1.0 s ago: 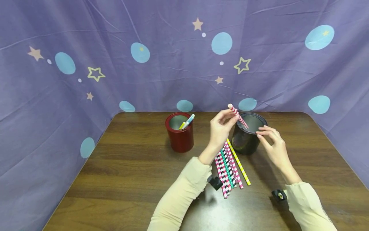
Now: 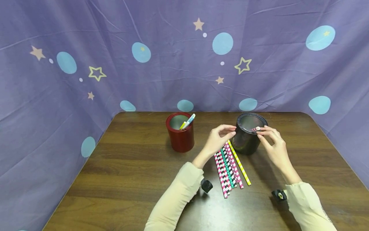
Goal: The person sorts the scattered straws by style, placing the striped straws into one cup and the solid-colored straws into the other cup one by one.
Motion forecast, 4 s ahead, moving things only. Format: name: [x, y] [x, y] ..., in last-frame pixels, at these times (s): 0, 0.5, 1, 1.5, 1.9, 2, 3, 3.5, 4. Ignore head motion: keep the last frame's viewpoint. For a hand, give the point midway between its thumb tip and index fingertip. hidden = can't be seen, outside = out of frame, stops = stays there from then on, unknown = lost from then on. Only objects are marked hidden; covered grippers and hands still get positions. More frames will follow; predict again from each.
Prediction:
left hand: [231, 131] [228, 142] [222, 149] [220, 158] [219, 163] [218, 165] [215, 169] [212, 171] [211, 172]

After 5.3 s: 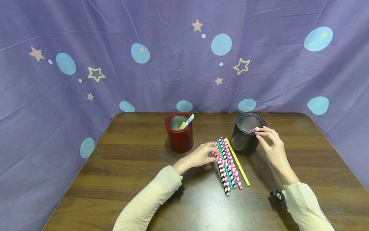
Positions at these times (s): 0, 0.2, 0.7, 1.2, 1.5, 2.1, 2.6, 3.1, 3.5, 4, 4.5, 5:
pink and white striped straw: [223, 161] [224, 157] [226, 144] [225, 132] [227, 126] [231, 116] [237, 115] [241, 119] [246, 122] [253, 127] stops
left hand: [216, 159] [217, 156] [219, 146] [222, 135] [223, 128] [229, 117] [235, 116] [238, 118] [238, 120] [236, 128] [232, 142] [226, 151]

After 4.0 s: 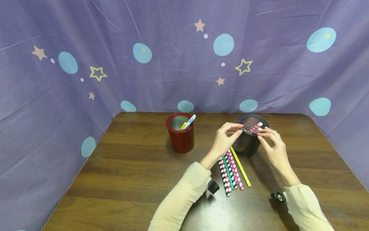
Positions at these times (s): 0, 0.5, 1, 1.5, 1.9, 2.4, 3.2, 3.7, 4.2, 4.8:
left hand: [238, 128] [234, 142] [228, 152] [222, 160] [220, 164] [218, 168] [216, 171] [215, 172] [214, 172] [217, 169]

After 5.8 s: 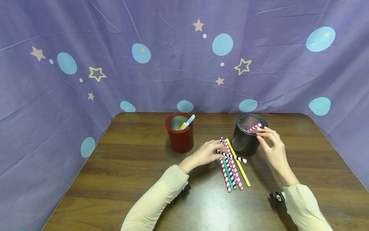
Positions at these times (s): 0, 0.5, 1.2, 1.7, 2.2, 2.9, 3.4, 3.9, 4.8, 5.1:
black and white striped straw: [228, 155] [231, 145] [233, 123] [234, 115] [241, 116] [246, 118] [247, 124] [243, 124] stops
left hand: [221, 155] [224, 146] [227, 126] [230, 117] [237, 116] [242, 119] [242, 121] [235, 129] [225, 149] [223, 153]

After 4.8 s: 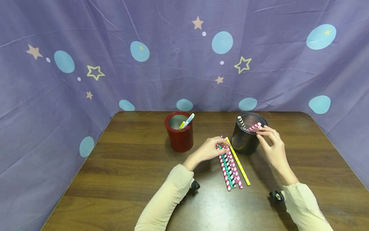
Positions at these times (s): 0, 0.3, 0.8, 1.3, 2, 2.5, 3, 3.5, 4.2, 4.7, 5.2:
red and white striped straw: [223, 166] [223, 166] [223, 166] [223, 166] [221, 166] [219, 166] [219, 166] [219, 163] [223, 158] [228, 152] [229, 140]
left hand: [225, 148] [223, 152] [221, 159] [220, 163] [218, 166] [215, 167] [214, 168] [216, 167] [220, 159] [223, 152] [225, 140]

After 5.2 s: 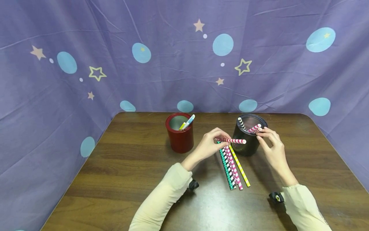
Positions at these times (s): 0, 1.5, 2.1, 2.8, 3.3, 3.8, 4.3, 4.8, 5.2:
red and white striped straw: [229, 141] [240, 116] [242, 115] [243, 118] [245, 126] stops
left hand: [226, 141] [236, 116] [238, 116] [239, 120] [237, 123] [232, 136] [229, 150] [224, 157] [222, 161]

